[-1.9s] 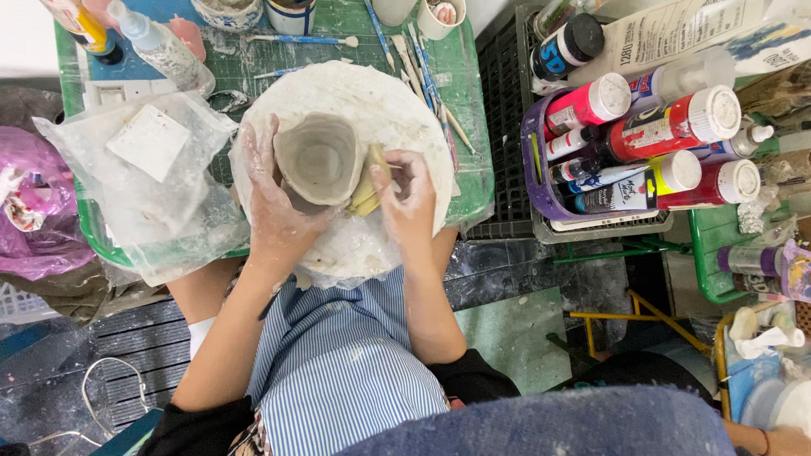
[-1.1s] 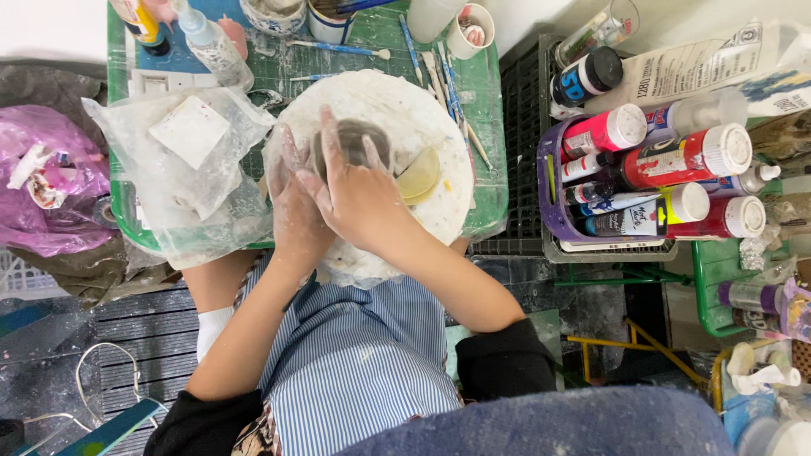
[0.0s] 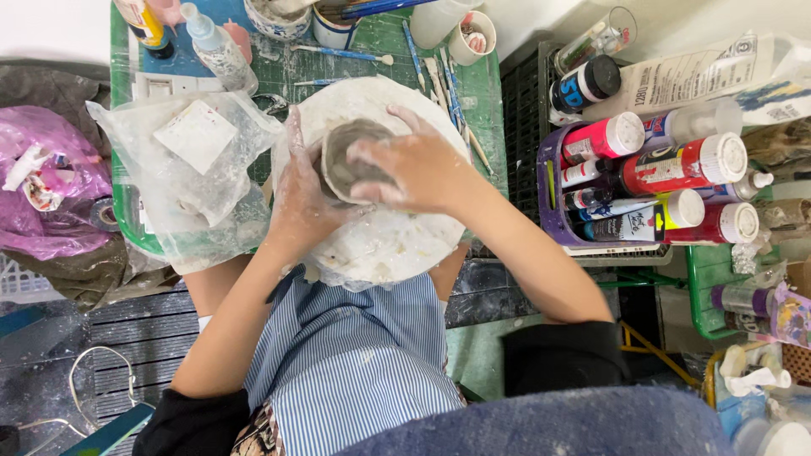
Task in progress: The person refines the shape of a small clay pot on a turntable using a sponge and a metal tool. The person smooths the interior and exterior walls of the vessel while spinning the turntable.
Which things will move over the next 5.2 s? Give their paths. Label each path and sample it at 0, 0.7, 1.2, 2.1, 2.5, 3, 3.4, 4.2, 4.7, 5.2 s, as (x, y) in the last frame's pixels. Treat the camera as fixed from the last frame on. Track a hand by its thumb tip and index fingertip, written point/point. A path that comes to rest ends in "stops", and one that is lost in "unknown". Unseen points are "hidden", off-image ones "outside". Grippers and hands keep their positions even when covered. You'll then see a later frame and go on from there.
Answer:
small gray clay pot: (356, 161) (353, 174) (384, 196) (402, 202) (396, 206) (398, 209) (393, 206) (390, 205) (399, 204) (387, 203)
left hand: (376, 205)/(286, 110) (381, 237)/(294, 162) (382, 239)/(337, 185) (400, 244)/(359, 150) (403, 244)/(358, 155) (398, 248)/(361, 150) (399, 241)/(360, 146) (397, 256)/(360, 147) (386, 263)/(366, 153) (323, 195)/(344, 161)
right hand: (353, 198)/(352, 152) (340, 196)/(371, 119) (333, 210)/(359, 130) (377, 208)/(401, 157) (430, 153)/(407, 143) (421, 197)/(403, 132) (408, 200)/(405, 132) (415, 192)/(406, 135) (469, 210)/(446, 179) (479, 206)/(441, 164)

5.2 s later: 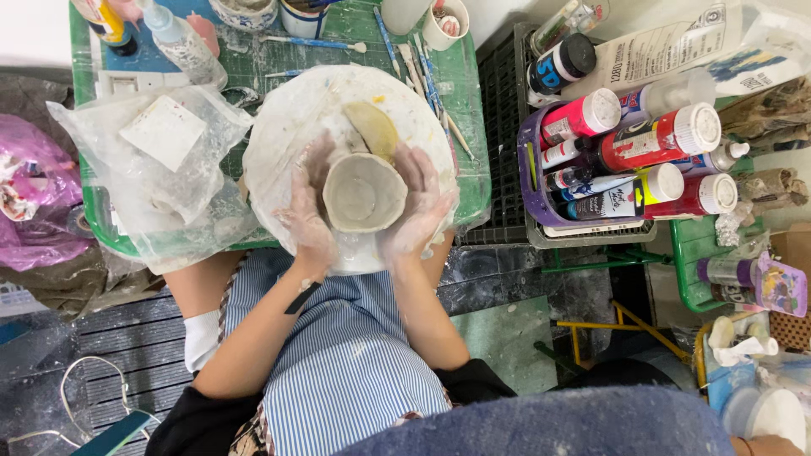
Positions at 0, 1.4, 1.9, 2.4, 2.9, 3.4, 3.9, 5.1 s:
small gray clay pot: (364, 193) (334, 163) (337, 130) (347, 122) (348, 119) (350, 109) (350, 106) (362, 110)
yellow sponge: (373, 128) (414, 154) (427, 173) (428, 152) (417, 149) (439, 153) (384, 169) (399, 155)
left hand: (296, 187)/(319, 153) (357, 206)/(264, 125) (341, 202)/(274, 114) (358, 200)/(281, 101) (369, 180)/(284, 92) (353, 174)/(356, 137) (350, 159)/(353, 152) (371, 150)/(378, 142)
right hand: (456, 191)/(416, 151) (411, 156)/(421, 149) (456, 154)/(447, 157) (445, 131)/(448, 117) (404, 164)/(430, 116) (427, 161)/(442, 125) (372, 172)/(387, 164) (378, 178)/(371, 167)

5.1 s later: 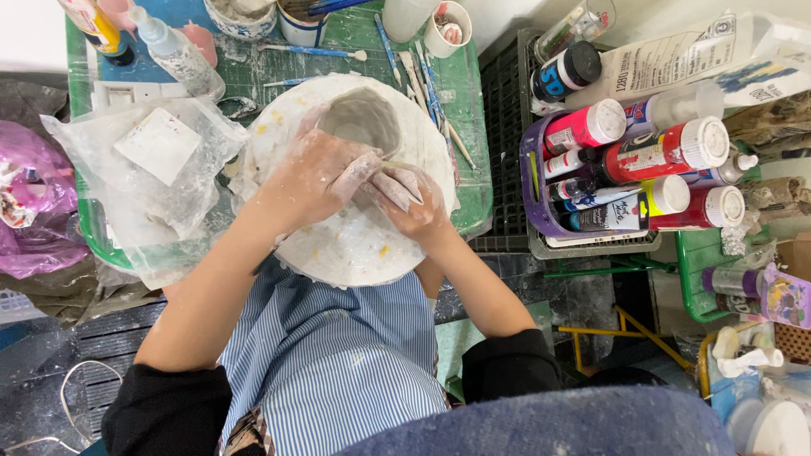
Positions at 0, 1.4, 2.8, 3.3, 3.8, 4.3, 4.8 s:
yellow sponge: (395, 171) (409, 175) (408, 186) stops
small lump of clay scraps: hidden hidden hidden hidden (348, 214) (328, 224) (361, 248)
left hand: (367, 166)/(375, 157) (354, 176)/(355, 166) (342, 179)/(358, 147) (339, 202)/(319, 118) (339, 224)/(345, 207) (330, 226)/(325, 205) (353, 251)/(357, 223)
right hand: (376, 192)/(368, 182) (398, 180)/(409, 157) (389, 177)/(383, 155) (403, 189)/(416, 144) (371, 220)/(374, 203) (351, 231)/(345, 211) (394, 220)/(369, 213)

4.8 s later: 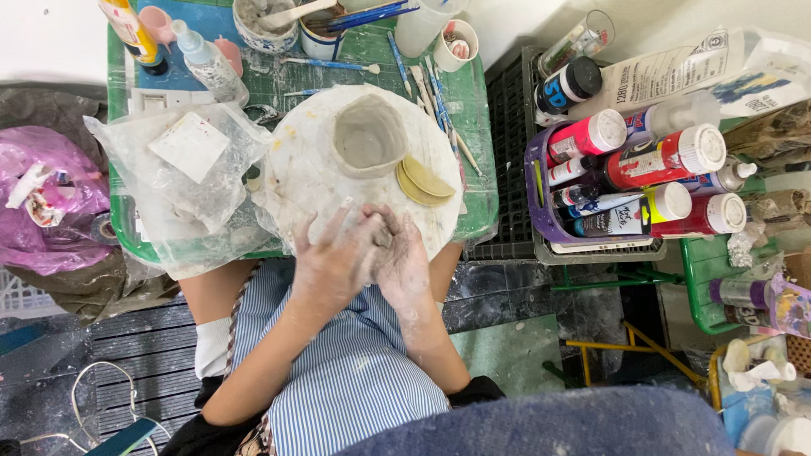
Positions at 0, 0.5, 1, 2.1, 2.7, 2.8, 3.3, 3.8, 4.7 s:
small gray clay pot: (369, 137) (369, 137) (348, 157) (349, 168) (358, 185) stops
yellow sponge: (423, 181) (423, 181) (423, 181) (391, 140) (416, 163) (416, 162) (325, 153) stops
metal scissors: (261, 114) (261, 114) (261, 114) (261, 114) (275, 107) (280, 113) (253, 121) (293, 181) (466, 248)
small lump of clay scraps: (381, 234) (414, 210) (445, 187) (361, 95) stops
left hand: (368, 248)/(373, 221) (326, 236)/(325, 205) (335, 229)/(288, 160) (336, 200)/(288, 114) (281, 116)/(270, 93) (279, 122)/(267, 102) (262, 151)/(239, 129) (324, 211)/(298, 196) (357, 255)/(290, 120)
right hand: (408, 220)/(383, 213) (483, 216)/(455, 244) (455, 187)/(459, 169) (382, 124)/(366, 102) (427, 180)/(411, 156) (432, 173)/(412, 150) (419, 219)/(420, 208) (436, 229)/(442, 217) (444, 261)/(461, 224)

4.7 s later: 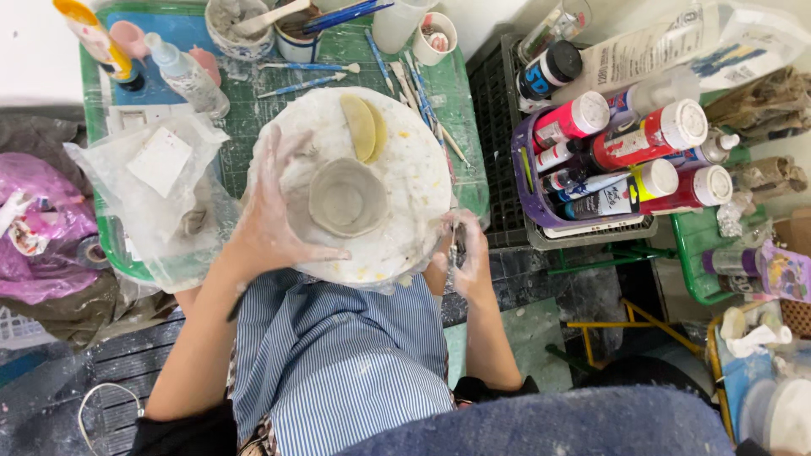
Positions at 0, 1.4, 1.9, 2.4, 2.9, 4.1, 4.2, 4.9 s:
small gray clay pot: (346, 198) (395, 199) (395, 202) (396, 202) (394, 202) (376, 205) stops
metal scissors: (455, 243) (458, 188) (456, 187) (457, 187) (458, 185) (440, 185) stops
left hand: (347, 258)/(270, 128) (398, 247)/(358, 166) (393, 247)/(364, 170) (392, 243)/(369, 168) (389, 244)/(366, 166) (345, 234)/(336, 140) stops
right hand: (434, 257)/(449, 220) (472, 218)/(462, 183) (477, 212)/(462, 180) (474, 213)/(466, 184) (487, 207)/(469, 181) (461, 216)/(453, 180) (459, 216)/(453, 180) (469, 204)/(449, 178)

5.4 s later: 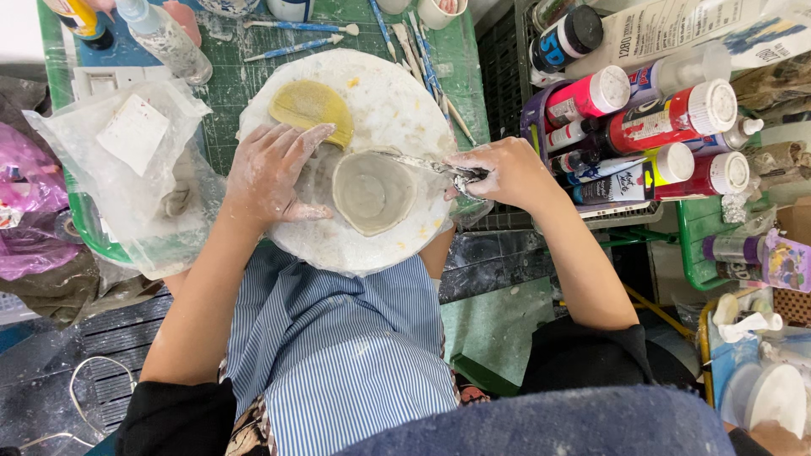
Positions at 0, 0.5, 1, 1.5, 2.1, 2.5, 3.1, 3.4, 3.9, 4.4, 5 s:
small gray clay pot: (374, 193) (374, 192) (373, 191) (376, 194) (371, 192) (371, 193) (369, 192) (352, 189) (328, 161) (338, 176) (337, 178)
metal scissors: (440, 168) (439, 169) (441, 168) (438, 169) (445, 157) (439, 153) (433, 162) (428, 164) (429, 176) (420, 180) (419, 176)
left hand: (339, 225)/(325, 123) (338, 226)/(327, 124) (336, 222)/(325, 124) (382, 180)/(394, 132) (303, 171)/(302, 146) (353, 179)/(346, 140) (355, 235)/(306, 161) (327, 219)/(303, 148) (310, 228)/(265, 156) (343, 237)/(279, 160) (342, 236)/(284, 164)
right hand: (469, 187)/(449, 160) (457, 200)/(450, 159) (456, 209)/(451, 158) (460, 194)/(442, 152) (460, 193)/(452, 146) (467, 184)/(447, 141) (461, 188)/(445, 151) (450, 198)/(442, 156) (433, 216)/(437, 171) (429, 214)/(430, 175) (424, 216)/(431, 170)

